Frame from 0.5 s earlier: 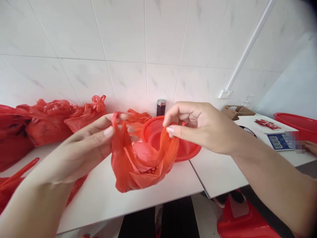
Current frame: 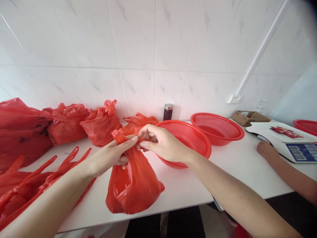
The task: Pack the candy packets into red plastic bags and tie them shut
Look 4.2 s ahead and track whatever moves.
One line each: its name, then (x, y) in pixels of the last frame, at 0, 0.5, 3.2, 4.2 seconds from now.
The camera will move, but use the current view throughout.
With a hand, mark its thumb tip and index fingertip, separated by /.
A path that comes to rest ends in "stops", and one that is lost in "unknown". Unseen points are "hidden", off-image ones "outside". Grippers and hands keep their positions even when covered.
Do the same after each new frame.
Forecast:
red plastic bag: (133, 182) (133, 173) (130, 182) (89, 189)
right hand: (140, 143)/(138, 138) (138, 145)/(131, 142) (157, 166)/(153, 167) (153, 169)/(153, 168)

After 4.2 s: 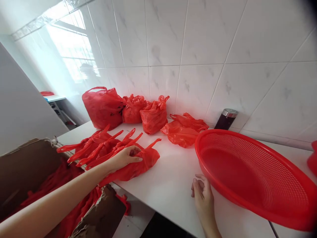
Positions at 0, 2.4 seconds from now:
red plastic bag: (138, 165) (123, 159)
large cardboard box: (54, 192) (20, 211)
left hand: (142, 158)/(141, 154) (27, 150)/(20, 150)
right hand: (195, 179)/(194, 178) (114, 198)/(101, 189)

